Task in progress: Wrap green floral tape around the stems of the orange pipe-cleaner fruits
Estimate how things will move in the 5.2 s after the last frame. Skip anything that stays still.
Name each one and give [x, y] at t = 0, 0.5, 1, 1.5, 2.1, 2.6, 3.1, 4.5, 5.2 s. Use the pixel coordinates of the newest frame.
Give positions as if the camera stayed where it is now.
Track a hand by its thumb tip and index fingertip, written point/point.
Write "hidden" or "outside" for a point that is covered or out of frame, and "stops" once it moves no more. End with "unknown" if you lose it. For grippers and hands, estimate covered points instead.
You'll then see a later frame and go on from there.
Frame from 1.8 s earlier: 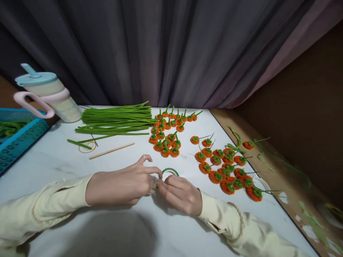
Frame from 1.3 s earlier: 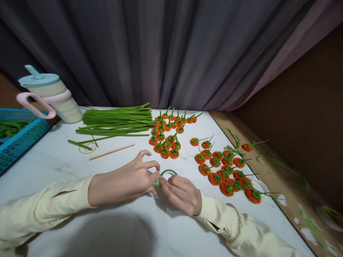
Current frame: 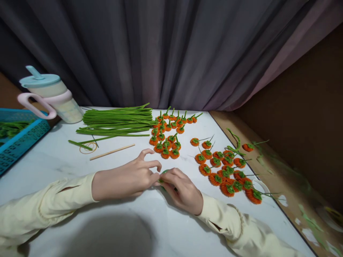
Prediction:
left hand: [150, 178]/[152, 183] [155, 185]/[150, 191] [152, 172]/[154, 182] [162, 175]/[150, 189] [162, 176]/[151, 192] [161, 181]/[156, 182] [155, 177]/[153, 186] [160, 179]/[150, 189] [160, 179]/[153, 189]
right hand: [164, 184]/[158, 179] [166, 189]/[158, 188] [166, 183]/[163, 184] [166, 184]/[163, 184] [172, 182]/[162, 182] [168, 182]/[167, 179] [167, 185]/[161, 185] [168, 188]/[162, 189] [168, 179]/[164, 182]

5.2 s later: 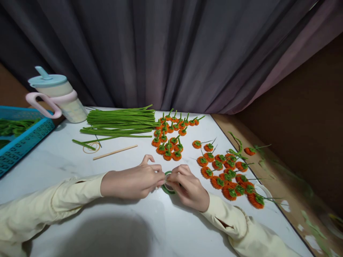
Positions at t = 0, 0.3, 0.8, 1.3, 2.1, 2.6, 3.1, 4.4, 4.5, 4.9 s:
left hand: [163, 180]/[156, 190] [165, 180]/[156, 187] [161, 177]/[158, 183] [147, 174]/[155, 181] [161, 173]/[158, 181] [162, 180]/[156, 192] [163, 177]/[160, 183] [167, 176]/[157, 188] [166, 181]/[158, 185] [159, 173]/[159, 182]

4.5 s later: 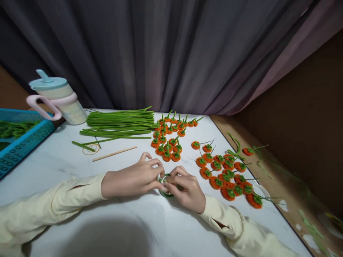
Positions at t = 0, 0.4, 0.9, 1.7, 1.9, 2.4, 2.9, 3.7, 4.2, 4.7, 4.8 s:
left hand: [165, 181]/[157, 185] [158, 174]/[158, 183] [164, 180]/[154, 188] [159, 182]/[149, 192] [162, 183]/[153, 189] [156, 178]/[154, 186] [148, 180]/[153, 186] [159, 183]/[152, 190] [158, 183]/[157, 192] [166, 191]/[159, 196] [166, 192]/[159, 198]
right hand: [166, 182]/[165, 189] [166, 184]/[162, 188] [168, 186]/[162, 186] [171, 188]/[162, 187] [170, 186]/[162, 186] [167, 184]/[162, 183] [169, 184]/[162, 185] [162, 184]/[162, 186] [164, 188]/[163, 189] [163, 195]/[165, 198] [163, 195]/[166, 199]

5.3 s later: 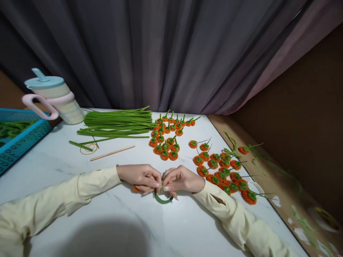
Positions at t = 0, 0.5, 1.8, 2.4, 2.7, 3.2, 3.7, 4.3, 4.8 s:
orange pipe-cleaner fruit: [137, 188] [138, 187] [138, 187] [134, 191] [136, 185] [140, 192] [147, 210] hidden hidden
left hand: [162, 186]/[158, 193] [162, 186]/[159, 194] [163, 183]/[158, 188] [160, 190]/[155, 198] [160, 182]/[157, 191] [159, 183]/[167, 186] [170, 208]/[162, 214] [153, 201]/[161, 214] [168, 205]/[162, 209]
right hand: [166, 191]/[164, 190] [165, 187]/[164, 189] [161, 182]/[161, 185] [162, 180]/[160, 186] [162, 177]/[158, 171] [174, 180]/[168, 161] [176, 195]/[175, 214] [169, 213]/[171, 220] [182, 198]/[175, 201]

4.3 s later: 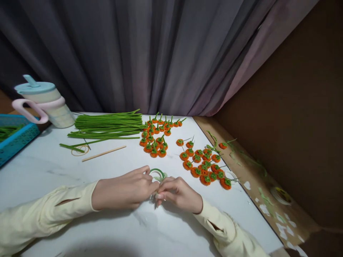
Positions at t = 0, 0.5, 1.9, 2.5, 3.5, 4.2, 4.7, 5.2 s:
orange pipe-cleaner fruit: hidden hidden [140, 188] [141, 186] [140, 190] [186, 143] [201, 140] [199, 145]
left hand: [142, 189]/[149, 198] [155, 190]/[150, 194] [158, 186]/[151, 189] [156, 184]/[153, 185] [162, 185]/[155, 190] [206, 141]/[199, 140] [214, 131]/[210, 129] [217, 137]/[214, 134]
right hand: [155, 195]/[158, 203] [166, 184]/[161, 188] [168, 183]/[163, 185] [164, 182]/[159, 178] [179, 170]/[171, 160] [203, 225]/[197, 206] [201, 233]/[188, 219] [197, 231]/[185, 220]

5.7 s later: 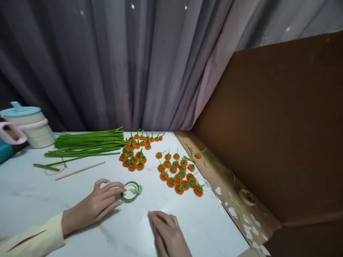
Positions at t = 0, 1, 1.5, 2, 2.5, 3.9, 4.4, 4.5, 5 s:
green floral tape roll: [130, 191] [130, 191] [129, 190] [135, 191] [133, 191] [130, 188] [132, 184] [134, 183] [135, 181]
left hand: [116, 201]/[121, 202] [90, 203]/[108, 190] [90, 203]/[106, 190] [93, 202]/[109, 188] [107, 199]/[119, 185] [127, 186]/[126, 190] [129, 176]/[127, 185] [131, 180]/[130, 187] [133, 182]/[128, 190]
right hand: [158, 231]/[147, 215] [152, 220]/[144, 204] [132, 195]/[122, 192] [138, 187]/[130, 186] [139, 191]/[131, 183] [139, 171]/[137, 173] [131, 184]/[131, 169] [132, 181]/[130, 171] [136, 173]/[133, 175]

